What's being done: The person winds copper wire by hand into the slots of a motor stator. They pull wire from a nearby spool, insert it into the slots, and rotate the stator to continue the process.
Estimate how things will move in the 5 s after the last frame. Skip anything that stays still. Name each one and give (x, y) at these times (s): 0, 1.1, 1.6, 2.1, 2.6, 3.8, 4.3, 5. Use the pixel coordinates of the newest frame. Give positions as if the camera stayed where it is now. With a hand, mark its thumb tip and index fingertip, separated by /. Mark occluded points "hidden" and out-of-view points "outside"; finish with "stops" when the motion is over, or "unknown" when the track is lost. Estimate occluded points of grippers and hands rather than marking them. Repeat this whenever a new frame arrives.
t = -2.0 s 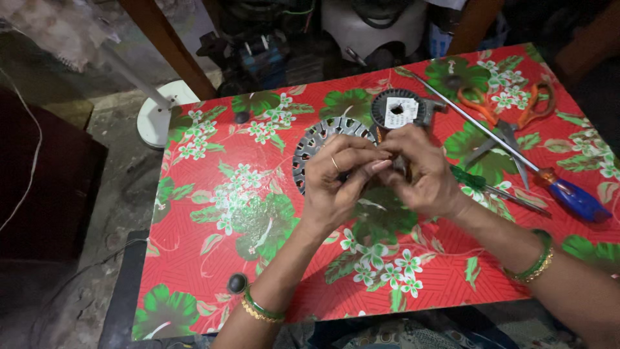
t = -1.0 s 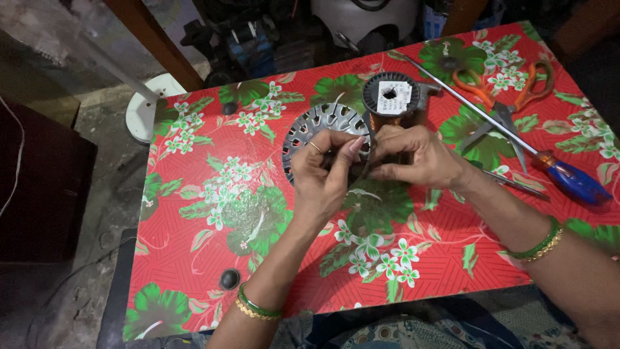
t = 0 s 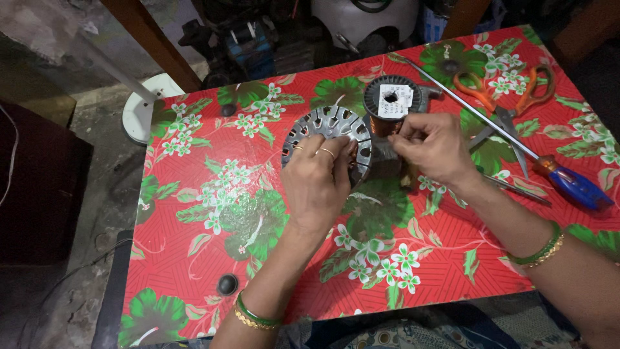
thin copper wire strand: (373, 141) (368, 145) (367, 174) (379, 163) (373, 151) (366, 149) (364, 146) (373, 160)
left hand: (348, 146)/(344, 142) (358, 154)/(352, 137) (345, 169)/(343, 133) (376, 174)/(378, 153) (361, 153)/(355, 151) (346, 158)/(337, 159) (348, 146)/(339, 152) (366, 158)/(362, 151)
right hand: (394, 137)/(403, 144) (377, 153)/(373, 135) (385, 187)/(377, 177) (387, 170)/(389, 165) (387, 156)/(385, 142) (383, 151)/(385, 150) (378, 150)/(383, 145) (379, 166)/(380, 161)

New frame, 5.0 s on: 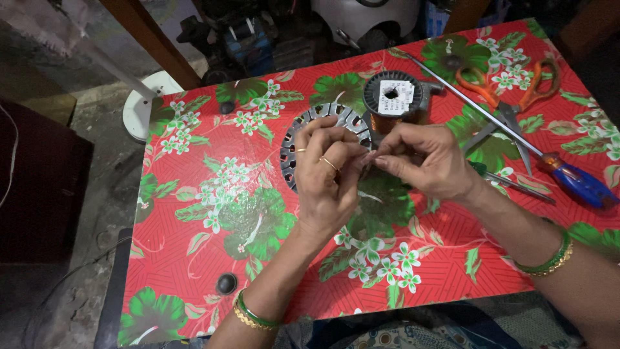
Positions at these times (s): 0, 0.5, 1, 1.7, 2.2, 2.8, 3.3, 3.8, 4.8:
thin copper wire strand: (374, 157) (370, 154) (365, 158) (370, 159) (374, 158) (375, 156) (365, 153) (370, 138) (373, 131)
left hand: (366, 155)/(362, 148) (356, 148)/(349, 146) (354, 150)/(349, 149) (365, 159)/(363, 154) (364, 162)/(368, 156) (369, 158)/(369, 152) (341, 144)/(339, 139) (345, 142)/(341, 136) (374, 171)/(362, 118)
right hand: (380, 163)/(381, 158) (383, 165)/(379, 156) (375, 163)/(371, 157) (377, 163)/(373, 157) (375, 163)/(372, 159) (378, 160)/(373, 155) (380, 161)/(380, 154) (387, 138)/(397, 145) (388, 146)/(382, 104)

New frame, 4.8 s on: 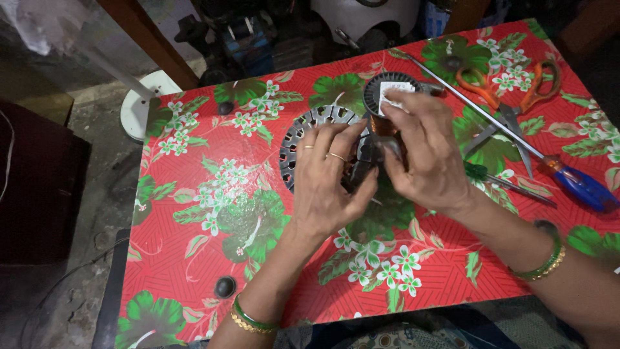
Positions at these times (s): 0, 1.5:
thin copper wire strand: (373, 132) (405, 124)
left hand: (373, 172)/(362, 120) (375, 172)/(354, 151)
right hand: (388, 148)/(382, 105) (432, 123)/(429, 110)

